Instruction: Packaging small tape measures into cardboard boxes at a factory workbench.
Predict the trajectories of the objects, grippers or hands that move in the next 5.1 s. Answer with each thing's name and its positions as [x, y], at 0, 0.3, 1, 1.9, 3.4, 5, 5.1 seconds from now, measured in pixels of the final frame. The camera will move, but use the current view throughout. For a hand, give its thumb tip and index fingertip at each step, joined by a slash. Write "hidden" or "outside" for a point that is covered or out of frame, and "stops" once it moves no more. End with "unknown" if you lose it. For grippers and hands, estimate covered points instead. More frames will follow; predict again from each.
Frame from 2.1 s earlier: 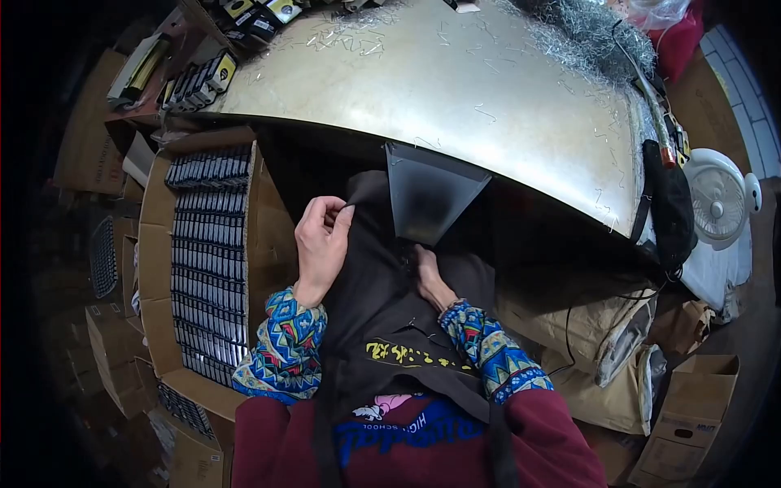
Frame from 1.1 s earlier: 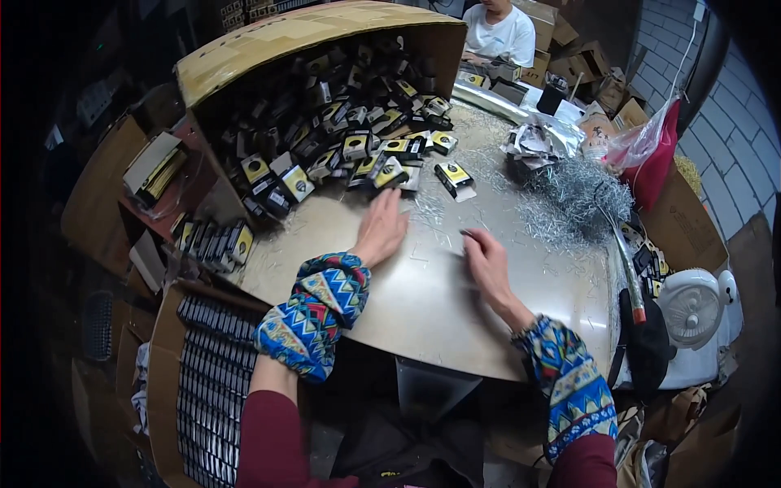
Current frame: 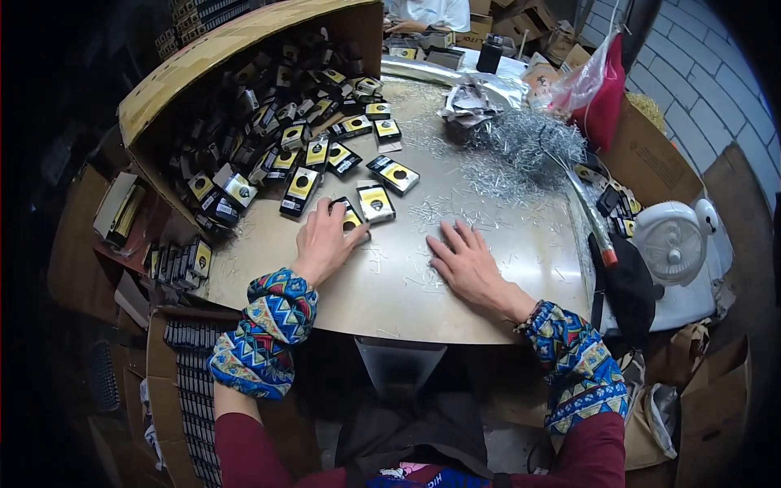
small black and yellow box: [349, 220] [333, 217] [327, 371] [395, 418] [383, 388] [458, 293] [444, 302]
left hand: [361, 229]/[340, 211] [336, 237]/[324, 227] [314, 351]/[320, 342] [388, 404]/[392, 397] [407, 388]/[378, 368] [409, 360]/[384, 328] [407, 355]/[387, 326]
right hand: [438, 259]/[435, 237] [448, 274]/[449, 247] [455, 271]/[457, 249] [413, 370]/[401, 343] [399, 390]/[400, 368] [473, 305]/[465, 288] [478, 300]/[471, 281]

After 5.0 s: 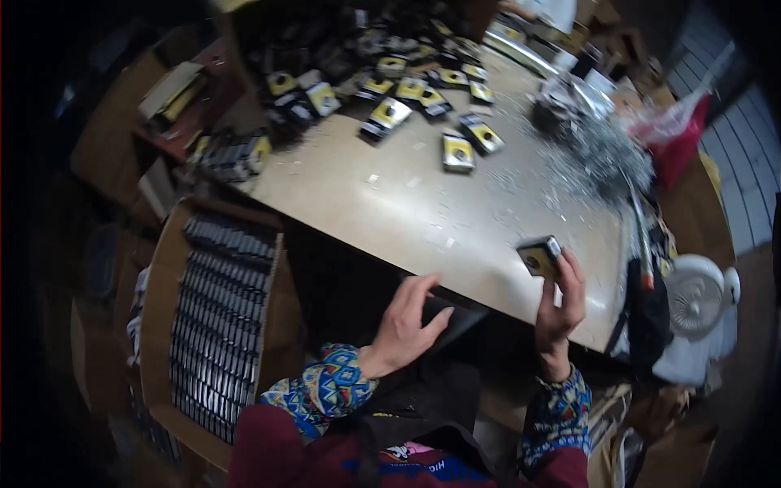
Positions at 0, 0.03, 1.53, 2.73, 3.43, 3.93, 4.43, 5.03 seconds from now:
small black and yellow box: [539, 257] [524, 262] [269, 155] stops
small black and yellow box: [458, 152] [458, 152] [445, 152] [407, 372] [390, 366] [414, 338] [428, 318] [421, 313]
left hand: [449, 314]/[438, 274] [451, 308]/[442, 273] [438, 167]/[436, 148] [413, 357]/[409, 347] [397, 379]/[390, 342] [419, 356]/[411, 309] [429, 340]/[417, 291] [429, 331]/[412, 290]
right hand: [527, 281]/[528, 261] [532, 279]/[535, 257] [506, 248]/[511, 223] [430, 301]/[435, 271] [425, 362]/[421, 347] [439, 332]/[439, 326] [462, 308]/[461, 300] [448, 310]/[450, 297]

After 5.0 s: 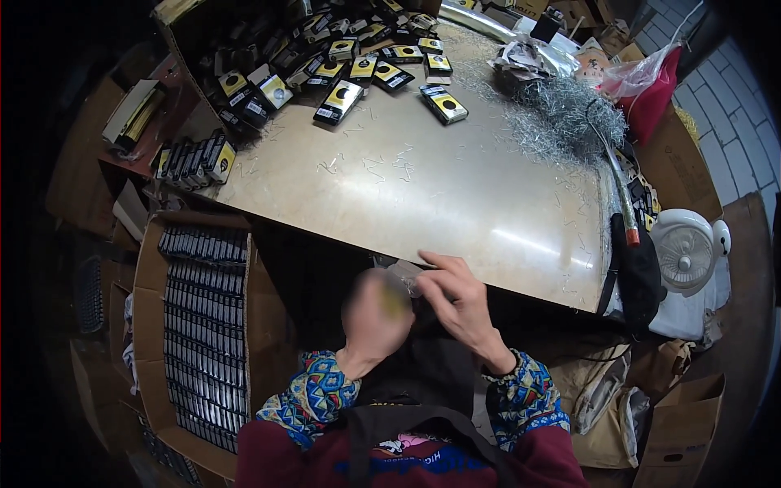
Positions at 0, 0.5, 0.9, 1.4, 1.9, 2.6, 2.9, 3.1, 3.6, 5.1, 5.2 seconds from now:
small black and yellow box: [395, 294] [399, 297] [403, 296] [399, 287] [484, 220] [246, 153] stops
small black and yellow box: [444, 104] [444, 104] [444, 104] [444, 104] [444, 104] [444, 104] [454, 111] [443, 116] [410, 134] [397, 349] [389, 344]
left hand: [408, 311]/[383, 271] [413, 303]/[390, 261] [412, 302]/[395, 272] [413, 296]/[392, 270] [430, 280]/[421, 249] [337, 139]/[325, 110] [454, 114]/[452, 99] [443, 128]/[435, 105] [406, 147]/[401, 130] [410, 357]/[387, 327] [405, 352]/[381, 323]
right hand: [422, 287]/[422, 273] [409, 300]/[412, 279] [412, 296]/[411, 280] [409, 298]/[410, 285] [502, 232]/[508, 208] [489, 154]/[494, 143] [471, 119]/[476, 109] [463, 113]/[472, 105] [467, 196]/[468, 172] [423, 320]/[408, 304] [402, 347]/[389, 326]

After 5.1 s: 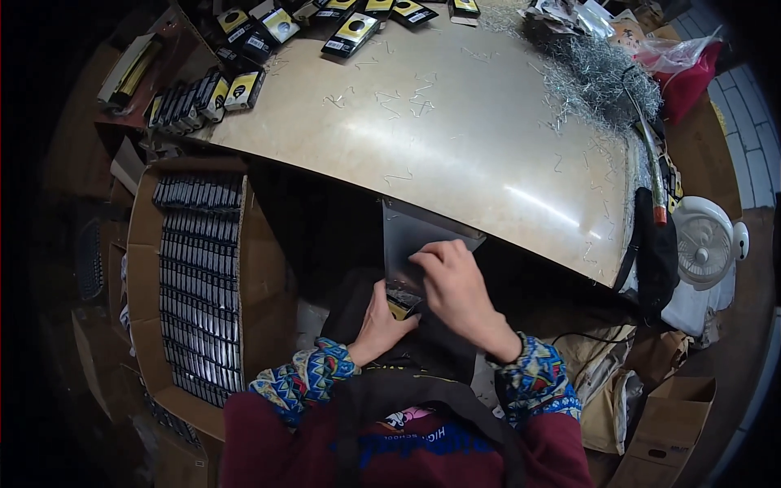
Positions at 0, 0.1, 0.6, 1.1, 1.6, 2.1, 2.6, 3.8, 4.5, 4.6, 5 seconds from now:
small black and yellow box: [400, 304] [392, 299] [377, 284] [391, 268] [402, 264] [408, 263] [404, 265] [395, 249] [361, 100] [267, 77] [250, 89]
left hand: [413, 313]/[390, 279] [409, 307]/[385, 275] [401, 301]/[364, 252] [415, 285]/[374, 224] [419, 287]/[383, 219] [410, 280]/[396, 223] [415, 272]/[398, 236] [405, 263]/[389, 235] [360, 104]/[346, 103] [283, 77]/[268, 85] [270, 82]/[259, 58]
right hand: [431, 275]/[416, 256] [406, 303]/[393, 279] [400, 294]/[406, 265] [414, 271]/[421, 263] [421, 275]/[429, 270] [440, 255]/[437, 245] [414, 272]/[418, 254] [410, 259]/[412, 244] [479, 178]/[480, 157] [480, 176]/[478, 158] [496, 158]/[494, 143]

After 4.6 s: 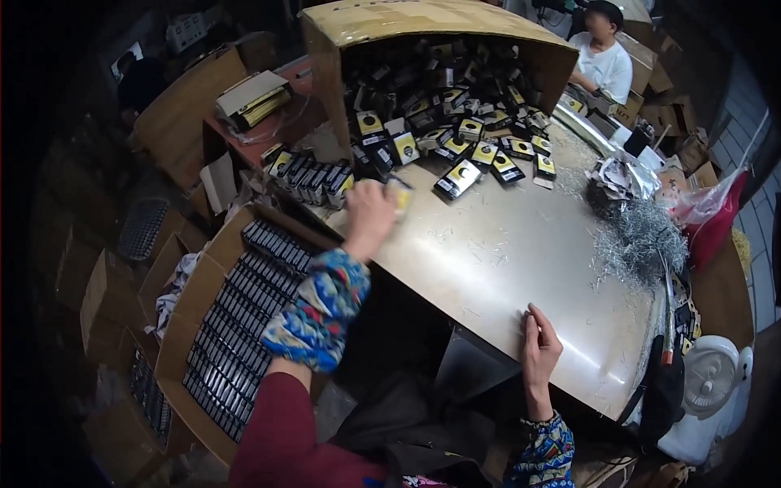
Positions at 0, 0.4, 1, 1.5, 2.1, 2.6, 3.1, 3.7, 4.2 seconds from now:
small black and yellow box: [397, 195] [380, 197] [355, 201] stops
small black and yellow box: [456, 181] [456, 181] [452, 202] [459, 234] [389, 340] [428, 412] [432, 407] [431, 390] [446, 381]
left hand: [404, 197]/[388, 196] [390, 194]/[388, 170] [455, 210]/[444, 170] [454, 250]/[461, 213] [402, 354]/[398, 331] [439, 404]/[439, 391] [440, 418]/[432, 387] [442, 405]/[426, 365] [455, 391]/[449, 359]
right hand: [530, 320]/[532, 305] [545, 307]/[546, 295] [543, 181]/[551, 172] [533, 284]/[541, 260] [555, 296]/[569, 274] [470, 333]/[485, 307] [470, 388]/[465, 374] [445, 388]/[460, 369] [453, 380]/[460, 370]

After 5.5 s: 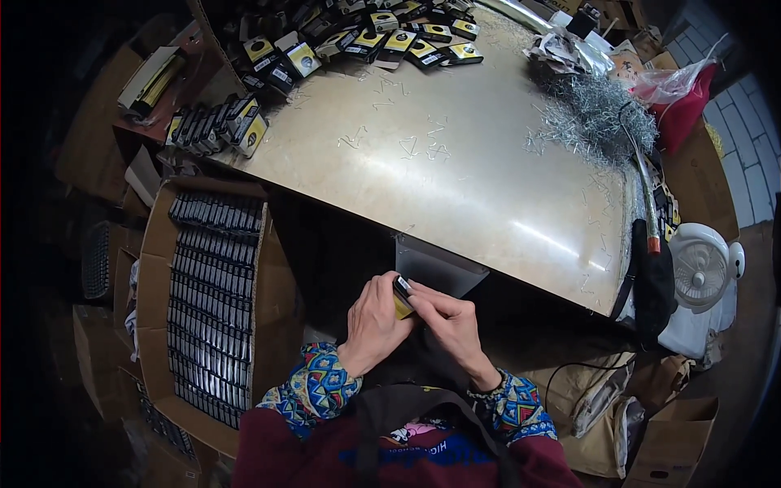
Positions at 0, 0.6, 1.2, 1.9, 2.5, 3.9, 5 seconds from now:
small black and yellow box: [403, 296] [405, 296] [517, 220] [272, 112] stops
hand rake with red-tipped handle: [648, 203] [648, 203] [648, 203] [654, 203] [647, 210] [720, 127] [695, 90]
crumpled printed paper: [556, 52] [556, 52] [556, 52] [556, 52] [512, 50] [480, 100] [449, 87]
tangled heap of metal pins: [598, 116] [598, 116] [598, 116] [598, 116] [567, 118] [550, 138] [532, 124]
left hand: [411, 310]/[395, 273] [410, 313]/[398, 274] [453, 246]/[432, 197] [469, 98]/[470, 66] [497, 77]/[505, 74] [463, 127]/[499, 103] [446, 111]/[472, 86]
right hand: [414, 297]/[412, 283] [415, 294]/[415, 280] [527, 233]/[530, 211] [646, 190]/[645, 189] [643, 228]/[637, 219] [677, 116]/[671, 137] [629, 85]/[635, 110]

